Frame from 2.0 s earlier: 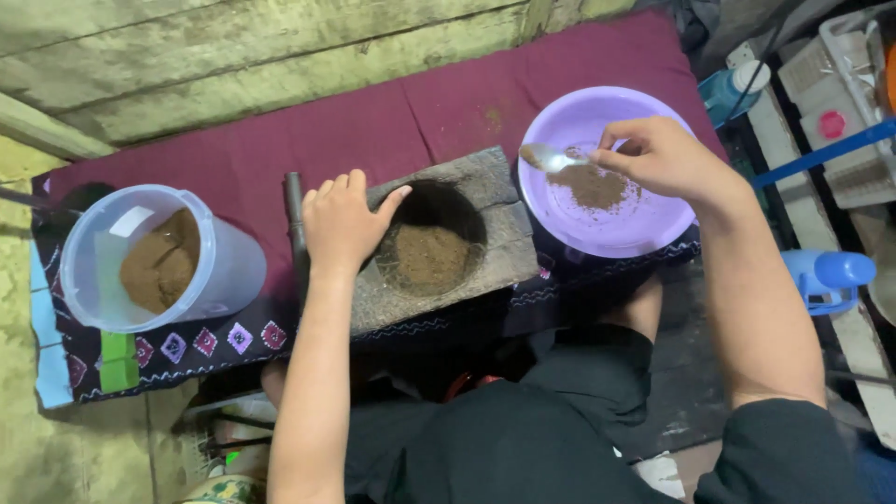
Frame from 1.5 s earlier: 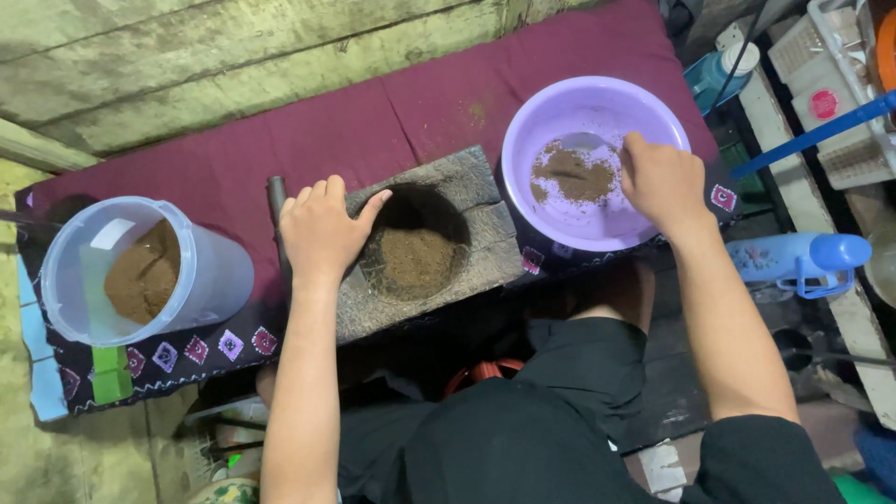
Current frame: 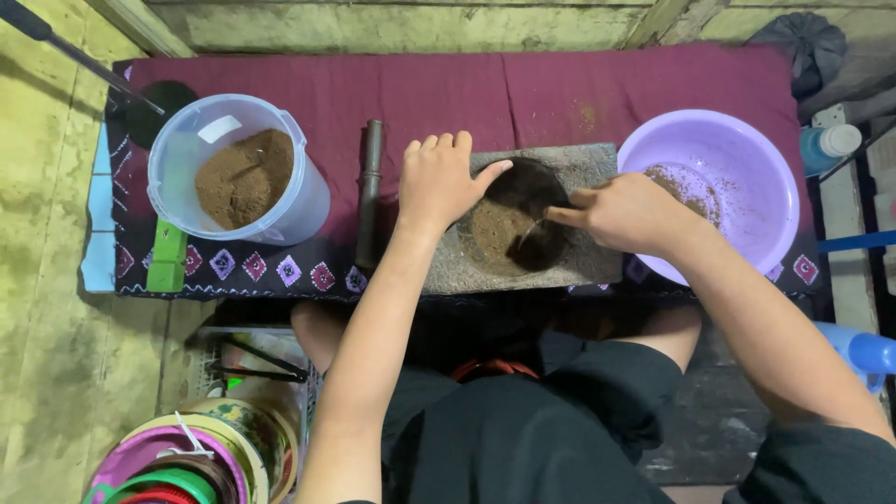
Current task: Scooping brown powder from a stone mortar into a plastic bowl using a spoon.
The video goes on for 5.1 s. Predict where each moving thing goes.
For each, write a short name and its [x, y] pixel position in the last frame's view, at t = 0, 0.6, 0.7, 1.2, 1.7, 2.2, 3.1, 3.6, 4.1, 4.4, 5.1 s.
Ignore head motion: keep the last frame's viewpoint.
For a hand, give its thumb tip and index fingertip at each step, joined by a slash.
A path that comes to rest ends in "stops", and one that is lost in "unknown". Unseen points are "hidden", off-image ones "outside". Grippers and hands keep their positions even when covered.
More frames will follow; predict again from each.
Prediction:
metal spoon: [543, 218] [537, 205] [522, 192] [556, 204] [562, 225] [556, 217] [545, 237] [544, 243] [531, 245] [530, 243] [749, 179]
right hand: [585, 218]/[559, 212] [579, 215]/[543, 198] [560, 212]/[529, 185] [589, 218]/[568, 200] [590, 240]/[574, 228] [589, 228]/[575, 216] [569, 243]/[578, 240] [561, 242]/[572, 247] [547, 243]/[550, 248] [539, 239]/[539, 241] [762, 186]/[754, 181]

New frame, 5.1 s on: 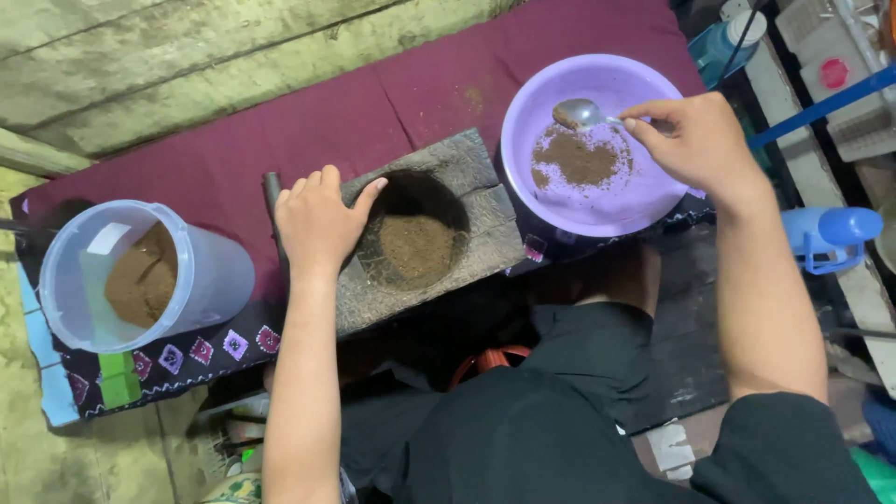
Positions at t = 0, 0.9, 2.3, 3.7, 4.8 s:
metal spoon: [616, 120] [389, 212] [413, 205] [413, 211] [428, 247]
right hand: [628, 124]/[622, 120] [412, 214]/[403, 213] [449, 209]/[425, 203] [423, 216]/[418, 214] [438, 255]/[431, 252]

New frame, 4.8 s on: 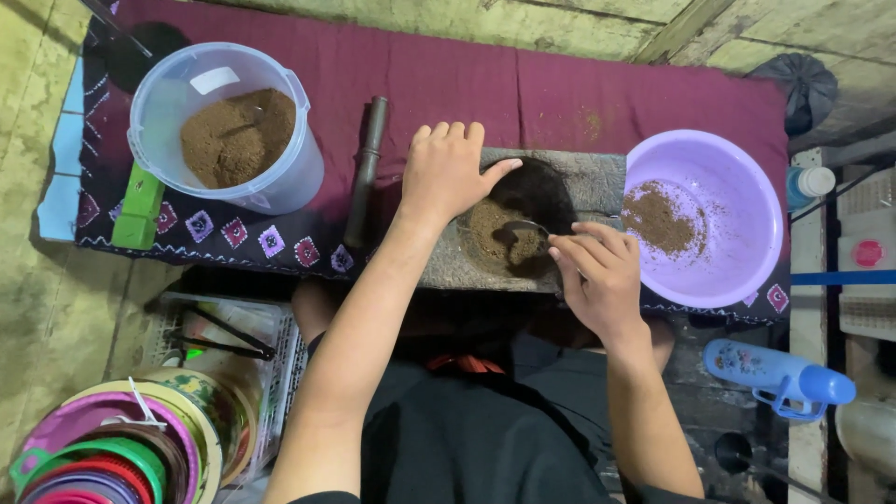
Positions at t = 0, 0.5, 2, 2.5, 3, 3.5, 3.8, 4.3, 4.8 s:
metal spoon: [549, 237] [547, 231] [562, 228] [575, 238] [568, 228] [561, 227] [559, 225] [555, 235] [538, 239]
right hand: [555, 248]/[550, 242] [552, 250]/[547, 240] [565, 229]/[572, 240] [584, 239]/[590, 251] [580, 228]/[591, 242] [575, 223]/[587, 235] [575, 214]/[582, 228] [563, 218]/[572, 233] [544, 217]/[552, 229]

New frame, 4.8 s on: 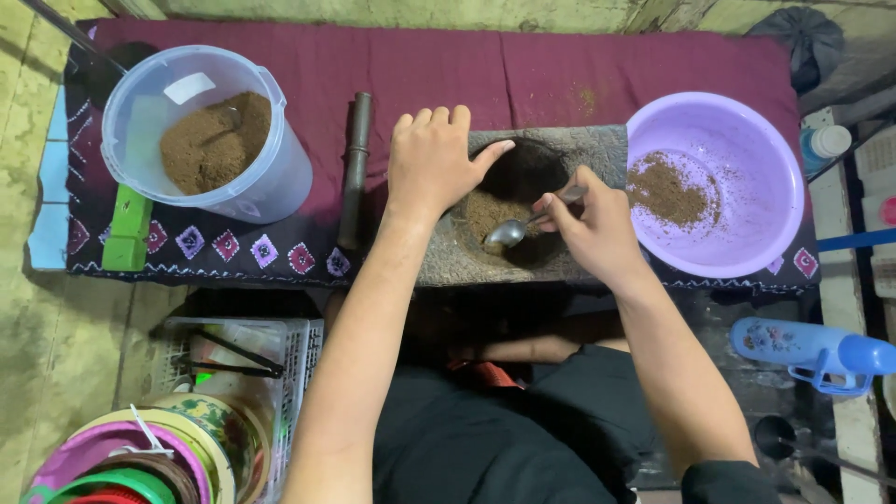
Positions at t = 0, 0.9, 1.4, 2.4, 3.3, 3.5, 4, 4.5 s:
metal spoon: [538, 220] [755, 174] [775, 170] [566, 232] [567, 224] [567, 221] [554, 225] [543, 225]
right hand: [542, 195]/[551, 207] [791, 165]/[807, 186] [792, 185]/[787, 220] [580, 231]/[600, 252] [571, 224]/[593, 242] [569, 217]/[592, 235] [554, 214]/[572, 226] [548, 201]/[564, 217]

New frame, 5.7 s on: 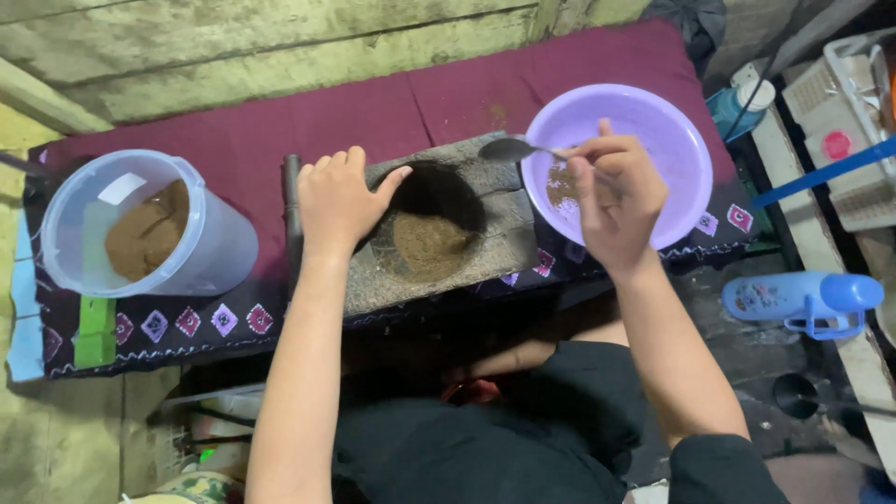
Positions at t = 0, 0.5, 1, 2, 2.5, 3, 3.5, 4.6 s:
metal spoon: [552, 153] [409, 168] [421, 169] [418, 187] [408, 174] [398, 191] [406, 230] [445, 230]
left hand: [408, 175]/[359, 175] [403, 169]/[359, 170] [397, 155]/[360, 159] [366, 139]/[354, 168] [361, 140]/[351, 167] [360, 136]/[351, 166] [361, 145]/[351, 172] [362, 152]/[352, 173]
right hand: [571, 155]/[588, 184] [407, 173]/[412, 174] [420, 159]/[426, 151] [411, 178]/[416, 175] [405, 175]/[406, 172] [406, 192]/[401, 189] [404, 242]/[397, 238] [452, 244]/[446, 243]

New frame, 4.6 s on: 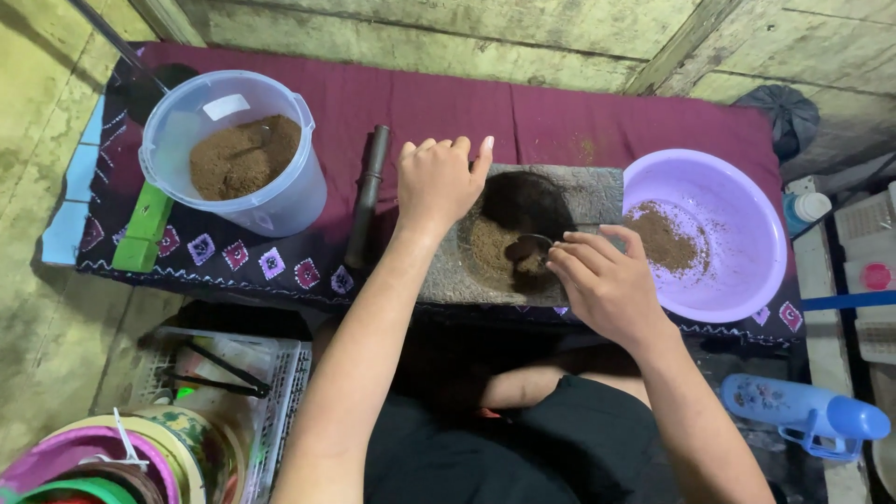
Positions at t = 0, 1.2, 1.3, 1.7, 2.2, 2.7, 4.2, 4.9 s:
metal spoon: [552, 244] [543, 268] [538, 271] [523, 267] [607, 244] [720, 267] [537, 221] [532, 225]
right hand: [553, 259]/[549, 256] [546, 264]/[549, 267] [533, 272]/[534, 273] [515, 266]/[512, 274] [618, 236]/[602, 244] [717, 266]/[712, 271] [540, 207]/[514, 198] [536, 210]/[515, 194]

